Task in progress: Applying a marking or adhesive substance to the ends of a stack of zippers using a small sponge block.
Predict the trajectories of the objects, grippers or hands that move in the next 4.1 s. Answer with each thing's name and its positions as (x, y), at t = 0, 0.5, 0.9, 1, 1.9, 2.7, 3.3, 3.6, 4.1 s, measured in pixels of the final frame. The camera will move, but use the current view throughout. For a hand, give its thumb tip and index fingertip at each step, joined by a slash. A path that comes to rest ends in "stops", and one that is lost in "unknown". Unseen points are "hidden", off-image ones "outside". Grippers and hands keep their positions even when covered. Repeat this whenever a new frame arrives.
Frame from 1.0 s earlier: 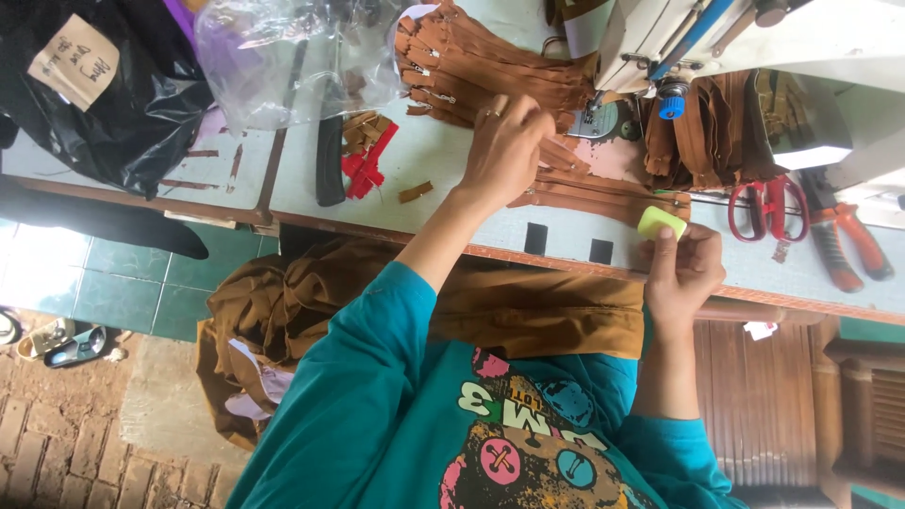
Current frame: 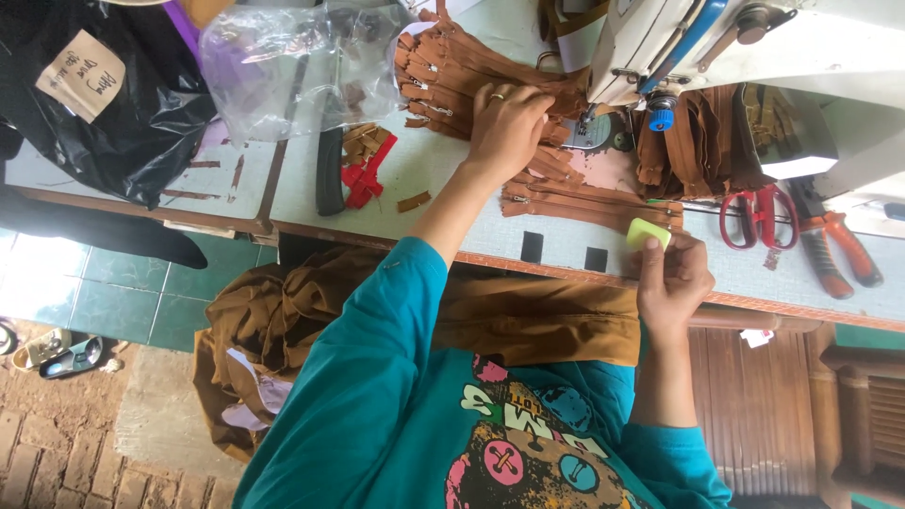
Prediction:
small yellow-green block: (649, 235) (638, 239) (586, 251) (627, 260) (631, 291) (634, 291) (633, 290) (655, 282) (564, 247)
brown zipper: hidden (531, 120) (540, 241) (569, 251) (609, 255) stops
left hand: (539, 114)/(550, 102) (520, 128)/(520, 138) (556, 245)/(562, 251) (543, 245)/(541, 255) (538, 254)/(546, 241) (533, 252)/(544, 248) (538, 251)/(537, 249) stops
right hand: (655, 240)/(663, 245) (646, 243)/(653, 243) (590, 249)/(594, 246) (638, 261)/(642, 259) (648, 290)/(689, 261) (648, 287)/(645, 286) (649, 281)/(647, 285) (673, 283)/(668, 279) (569, 248)/(576, 228)

